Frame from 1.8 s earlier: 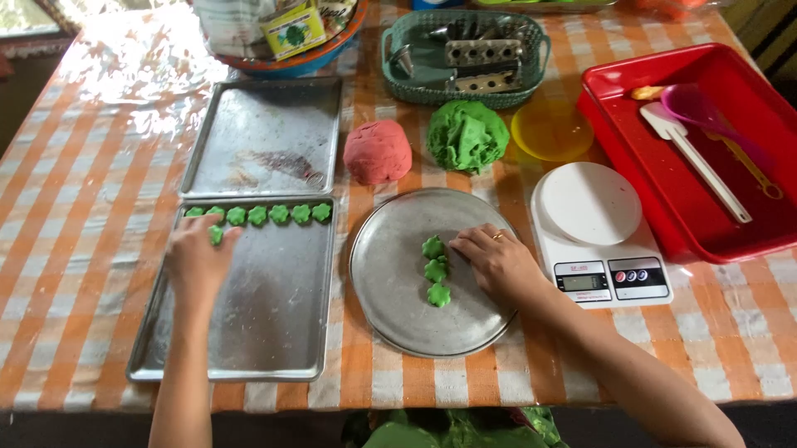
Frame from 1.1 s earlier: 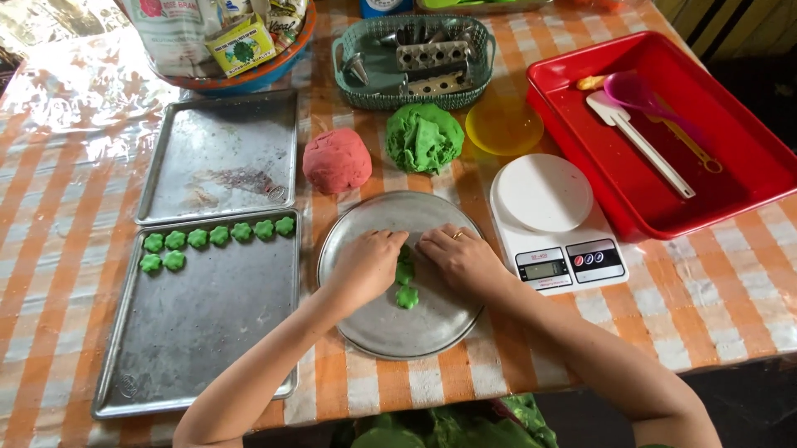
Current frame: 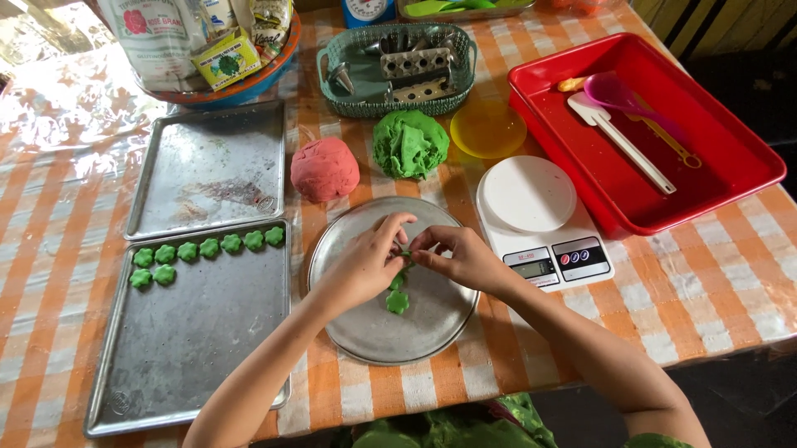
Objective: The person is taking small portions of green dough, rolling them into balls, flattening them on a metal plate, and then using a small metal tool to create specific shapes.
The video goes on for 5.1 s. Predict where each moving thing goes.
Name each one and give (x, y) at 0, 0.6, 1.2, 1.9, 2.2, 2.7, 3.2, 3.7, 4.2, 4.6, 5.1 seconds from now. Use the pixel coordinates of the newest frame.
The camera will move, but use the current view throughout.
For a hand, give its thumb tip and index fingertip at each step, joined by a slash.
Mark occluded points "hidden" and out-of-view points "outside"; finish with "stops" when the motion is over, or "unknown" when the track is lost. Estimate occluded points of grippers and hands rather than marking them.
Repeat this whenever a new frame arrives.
green flower-shaped dough piece: (405, 255) (215, 247) (191, 269) stops
left hand: (402, 260)/(412, 226) (214, 255)/(220, 236) (185, 269)/(183, 263) (167, 283)/(167, 270) (196, 277)/(182, 262) (198, 271)/(180, 266) (164, 285)/(154, 270) (162, 272)/(152, 266) (197, 268)/(179, 265) (201, 270)/(174, 260) (391, 283)/(382, 270)
right hand: (415, 258)/(410, 253) (426, 246)/(422, 244) (426, 245)/(421, 244) (424, 246)/(419, 245) (424, 248)/(419, 245) (422, 247)/(417, 245) (424, 247)/(419, 245) (424, 247)/(420, 244) (424, 247)/(419, 245) (424, 248)/(418, 244) (411, 261)/(406, 255)

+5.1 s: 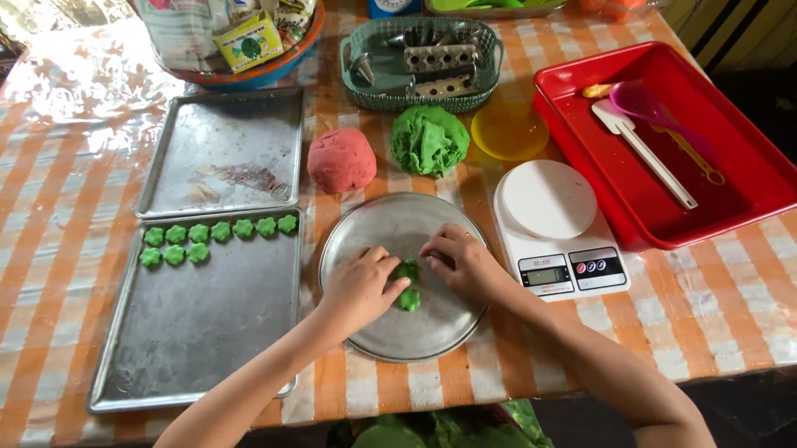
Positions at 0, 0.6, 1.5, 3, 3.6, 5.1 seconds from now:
green flower-shaped dough piece: (406, 271) (407, 269) (403, 260) (224, 247) stops
left hand: (405, 281)/(396, 266) (407, 278)/(399, 261) (405, 267)/(406, 258) (223, 248)/(213, 242) (222, 250)/(211, 248) (232, 251)/(213, 246)

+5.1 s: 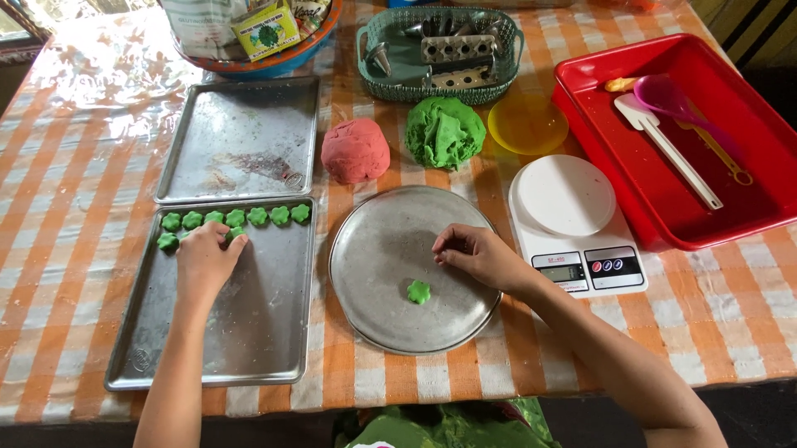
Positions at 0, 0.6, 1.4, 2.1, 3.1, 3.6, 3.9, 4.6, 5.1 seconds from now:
green flower-shaped dough piece: (418, 291) (420, 292) (419, 295) (256, 233) (256, 234) (259, 234) (253, 237) stops
left hand: (244, 239)/(227, 234) (418, 306)/(417, 286) (419, 308)/(422, 298) (251, 236)/(252, 223) (259, 243)/(249, 230) (261, 246)/(249, 238) (329, 242)/(325, 226) (404, 190)/(411, 182) (430, 128)/(429, 117)
right hand: (441, 257)/(434, 253) (436, 267)/(426, 256) (440, 265)/(428, 258) (438, 263)/(427, 257) (439, 263)/(427, 257) (463, 222)/(442, 212) (444, 132)/(433, 111) (413, 108)/(426, 115) (451, 114)/(440, 95)

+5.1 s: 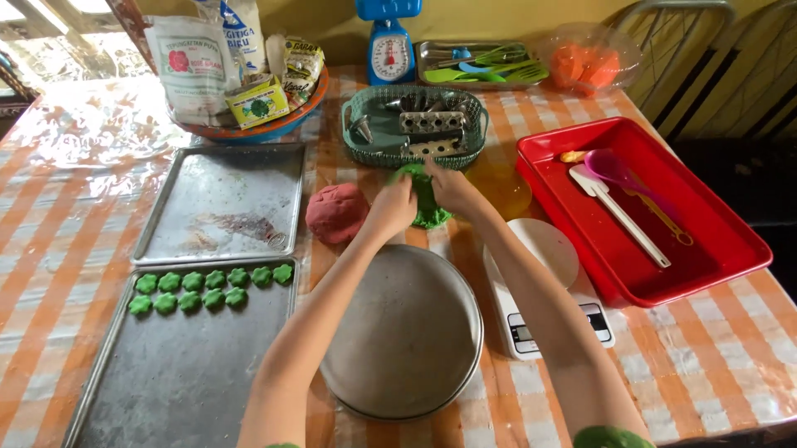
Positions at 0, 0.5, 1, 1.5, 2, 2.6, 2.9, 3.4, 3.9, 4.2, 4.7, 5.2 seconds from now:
white spatula: (619, 214) (619, 214) (619, 214) (624, 225) (661, 205) (499, 239) (473, 228) (462, 234) (464, 242) (441, 221) (441, 232) (429, 212)
left hand: (414, 193)/(412, 183) (428, 201)/(424, 183) (465, 201)/(455, 183) (447, 183)/(437, 189) (463, 211)/(459, 195) (452, 176)/(446, 182) (451, 174)/(442, 182) (446, 173)/(438, 181) (441, 168)/(436, 177) (431, 167)/(429, 179) (407, 150)/(400, 158) (389, 150)/(399, 158)
right hand: (431, 179)/(421, 163) (429, 189)/(423, 172) (634, 213)/(632, 204) (640, 244)/(635, 230) (667, 230)/(655, 188) (493, 241)/(497, 210) (471, 232)/(477, 202) (464, 206)/(446, 234) (464, 245)/(463, 218) (440, 212)/(449, 200) (436, 228)/(439, 212) (432, 233)/(428, 191)

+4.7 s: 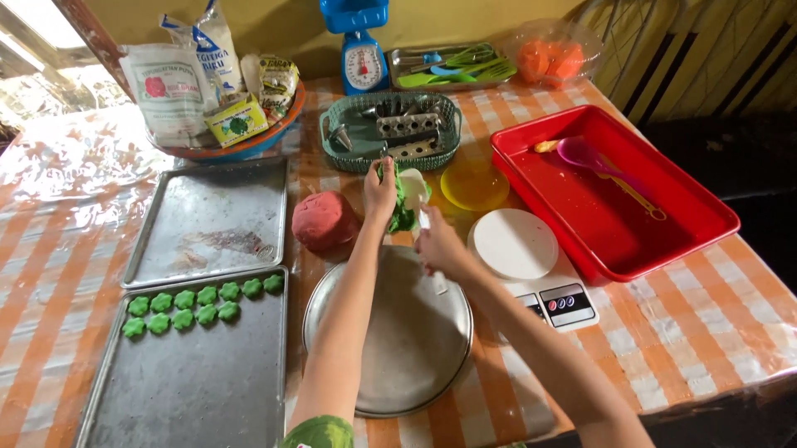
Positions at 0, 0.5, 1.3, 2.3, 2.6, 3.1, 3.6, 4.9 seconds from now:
white spatula: (425, 229) (411, 210) (535, 158) (584, 222) (584, 216) stops
small lump of green dough: hidden (413, 190) (446, 188) (520, 235) (520, 235) (515, 241) (520, 241) (516, 223)
left hand: (386, 153)/(380, 162) (369, 154)/(379, 161) (439, 153)/(440, 157) (450, 285)/(457, 302) (330, 385)/(338, 382) (267, 376)/(278, 368) (496, 265)/(513, 225) (465, 165)/(467, 175)
right hand: (419, 226)/(422, 210) (417, 231)/(409, 191) (535, 175)/(535, 145) (593, 212)/(592, 211) (554, 218)/(535, 208) (541, 251)/(513, 212) (543, 252)/(528, 217) (516, 227)/(516, 214)

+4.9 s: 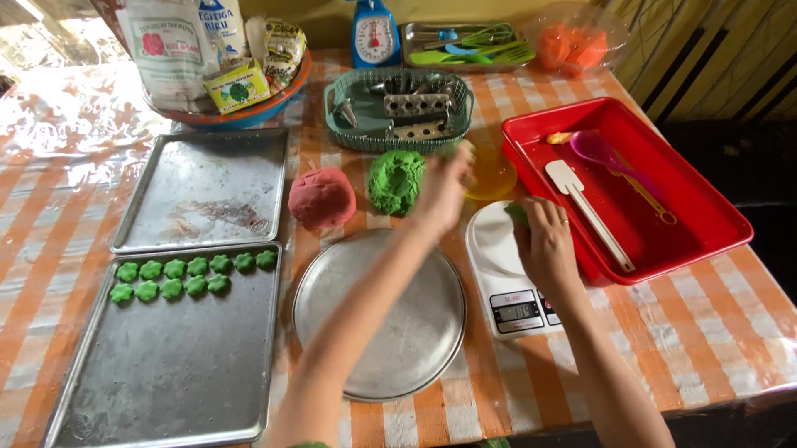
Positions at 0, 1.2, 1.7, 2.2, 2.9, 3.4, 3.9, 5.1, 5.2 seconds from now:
small lump of green dough: (518, 215) (520, 229) (520, 229) (515, 231) (508, 227) (503, 223) (519, 234) stops
left hand: (471, 150)/(472, 162) (399, 156)/(403, 155) (385, 197)/(398, 172) (483, 246)/(494, 223) (482, 221)/(493, 209) (483, 193)/(478, 190) (393, 317)/(411, 304) (360, 370)/(362, 353) (362, 372)/(367, 358)
right hand: (518, 220)/(519, 206) (744, 226)/(715, 209) outside (506, 241)/(512, 210) (499, 234)/(507, 222) (499, 233)/(507, 225) (525, 330)/(515, 318) (415, 143)/(414, 135) (416, 175)/(409, 180)

